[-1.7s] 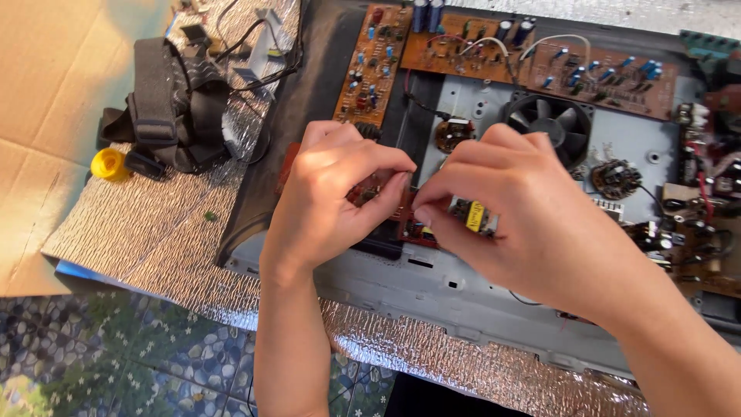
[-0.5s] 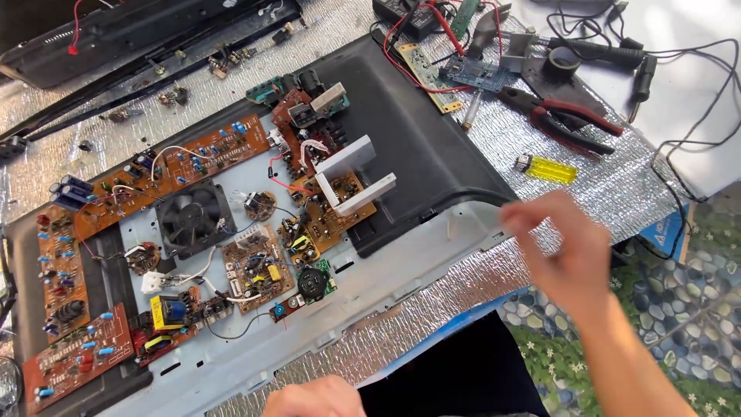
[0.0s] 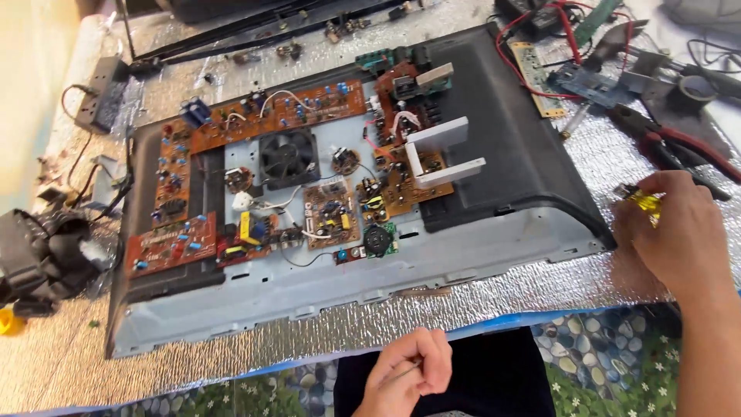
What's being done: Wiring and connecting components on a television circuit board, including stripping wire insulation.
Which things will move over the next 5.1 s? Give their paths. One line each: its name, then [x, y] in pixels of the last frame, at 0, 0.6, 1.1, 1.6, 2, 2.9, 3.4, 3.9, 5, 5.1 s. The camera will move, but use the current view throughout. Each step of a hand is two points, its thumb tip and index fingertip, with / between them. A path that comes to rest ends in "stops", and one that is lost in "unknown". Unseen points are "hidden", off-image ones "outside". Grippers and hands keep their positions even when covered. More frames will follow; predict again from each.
yellow lighter: [643, 200] [681, 204] [677, 210] [557, 340] [566, 324] [611, 243] [613, 243] [607, 246] [614, 260] [619, 260]
grayish translucent glue stick: [419, 293] [419, 293] [412, 291] [470, 307] [482, 293] [575, 228] [582, 221] [587, 220] [584, 225] [582, 225]
short thin dark wire: [399, 375] [408, 364] [415, 356] [400, 326] [412, 340] [482, 284] [505, 268] [505, 263] [502, 269] [501, 269]
left hand: [425, 379]/[429, 377] [387, 334]/[387, 327] [401, 308]/[411, 298] [472, 316]/[470, 303] [471, 316]/[466, 284] [543, 242]/[547, 230] [557, 224]/[562, 218] [562, 220]/[564, 215] [556, 222]/[555, 220] [556, 223]/[556, 220]
right hand: [630, 211]/[650, 192] [671, 208]/[658, 209] [662, 211]/[652, 214] [520, 317]/[507, 288] [510, 305]/[510, 300] [633, 203]/[585, 243] [629, 210]/[585, 246] [607, 225]/[581, 256] [609, 237]/[583, 271] [611, 238]/[586, 274]

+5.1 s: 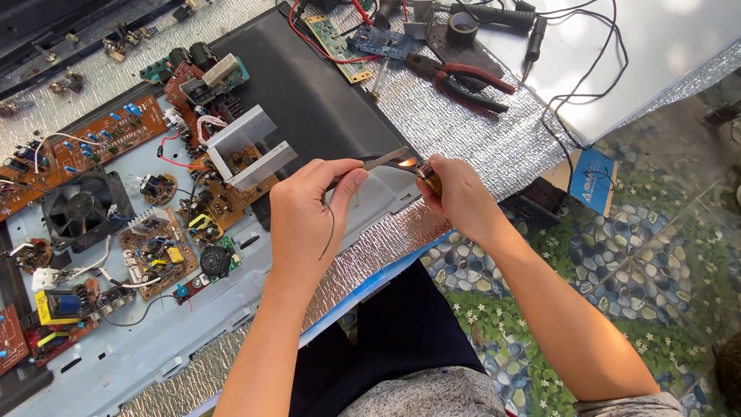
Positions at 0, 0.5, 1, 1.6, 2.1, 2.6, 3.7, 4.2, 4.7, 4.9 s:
yellow lighter: [430, 178] [430, 180] [426, 184] [428, 182] [424, 185] [464, 118] [337, 197] hidden hidden hidden
grayish translucent glue stick: [383, 159] [383, 164] [378, 162] [375, 162] [375, 163] [361, 160] [289, 233] [375, 113] [265, 137] [166, 205]
short thin dark wire: [331, 227] [328, 227] [328, 224] [323, 222] [326, 222] [310, 223] [248, 377] outside hidden hidden
left hand: [360, 166]/[364, 162] [361, 172]/[365, 165] [359, 169]/[361, 164] [351, 162]/[356, 164] [351, 163]/[357, 165] [336, 164]/[342, 165] [272, 298]/[235, 277] outside outside outside
right hand: [433, 161]/[427, 201] [434, 161]/[428, 204] [432, 162]/[428, 208] [432, 157]/[427, 203] [429, 160]/[429, 208] [475, 124]/[471, 113] [308, 253]/[281, 241] [399, 144]/[389, 120] [280, 156]/[271, 133] [191, 215]/[165, 192]

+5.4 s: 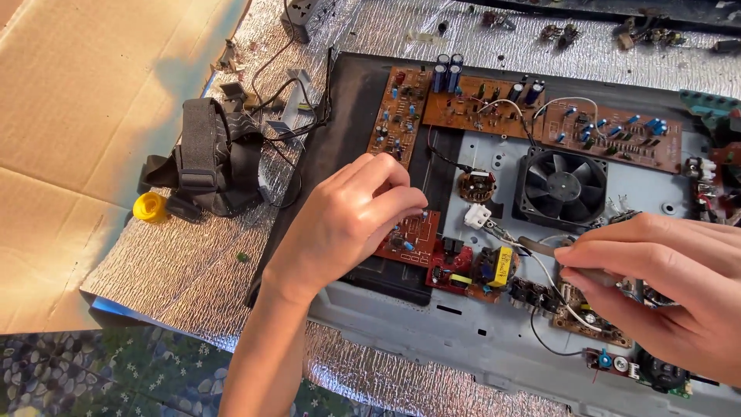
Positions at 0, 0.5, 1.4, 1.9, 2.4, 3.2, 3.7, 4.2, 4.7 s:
grayish translucent glue stick: [553, 253] [572, 235] [494, 197] [454, 213] [442, 212] [432, 212] stops
left hand: [411, 205]/[418, 204] [407, 218]/[414, 211] [390, 222]/[395, 217] [403, 219]/[404, 215] [396, 218]/[395, 217] [397, 221]/[395, 218] [401, 223]/[399, 223] stops
right hand: [575, 281]/[572, 254] [564, 243]/[556, 223] [512, 213]/[498, 199] [472, 226]/[457, 212] [454, 225]/[439, 210] [447, 223]/[436, 211] [437, 218]/[437, 209] [440, 222]/[437, 213] [438, 224]/[432, 215]

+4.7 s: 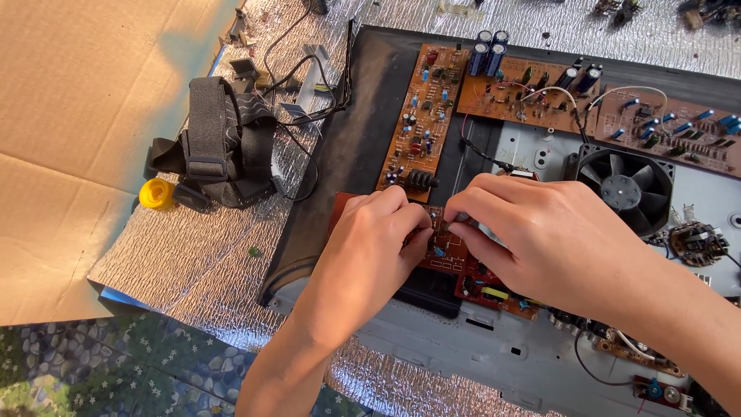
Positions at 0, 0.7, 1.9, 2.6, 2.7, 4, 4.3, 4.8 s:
right hand: [468, 233]/[461, 222] [459, 226]/[480, 218] [459, 230]/[467, 220] stops

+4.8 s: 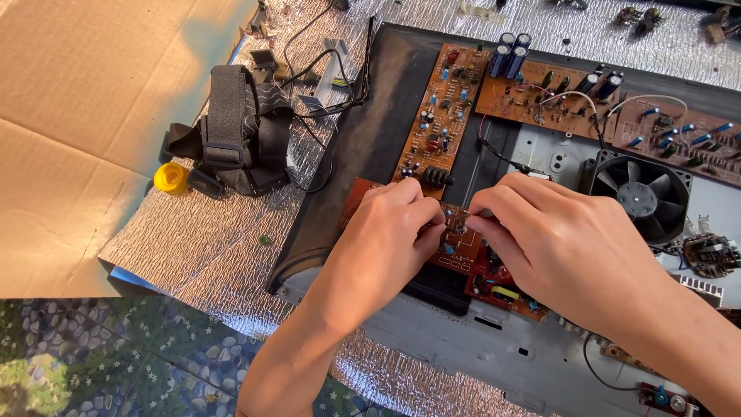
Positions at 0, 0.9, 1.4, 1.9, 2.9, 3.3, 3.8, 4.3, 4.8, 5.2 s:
grayish translucent glue stick: [479, 214] [485, 214] [526, 225] [560, 234] [544, 263] [517, 269] [511, 265] [509, 265] [523, 264] [514, 263]
short thin dark wire: hidden hidden hidden [467, 264] [478, 255] [478, 253] [477, 249] [490, 260] stops
left hand: [437, 229]/[433, 229] [439, 229]/[435, 228] [448, 235]/[458, 222] [452, 247]/[464, 239] [460, 251]/[465, 252] [459, 249]/[461, 249] [457, 246]/[460, 246] [481, 260]/[477, 258] stops
right hand: [483, 226]/[490, 218] [484, 227]/[494, 220] [556, 229]/[560, 224] [587, 241]/[591, 238] [549, 280]/[548, 267] [527, 285]/[525, 276] [521, 281]/[522, 272] [516, 279]/[519, 270] [532, 281]/[533, 269] [520, 278]/[522, 269]

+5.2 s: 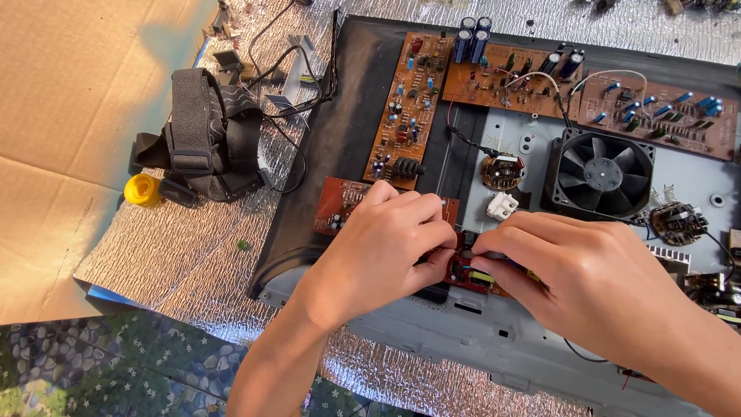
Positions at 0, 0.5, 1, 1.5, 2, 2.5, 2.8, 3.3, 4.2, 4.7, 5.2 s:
grayish translucent glue stick: [482, 255] [477, 258] [484, 253] [647, 306] outside outside outside outside outside outside outside
left hand: [447, 251]/[440, 251] [446, 253]/[439, 251] [448, 256]/[439, 251] [462, 266]/[462, 245] [680, 410]/[686, 378] outside outside outside outside outside outside
right hand: [488, 269]/[490, 259] [484, 271]/[491, 261] [487, 268]/[490, 259] [690, 328]/[713, 301] outside outside outside outside outside outside outside

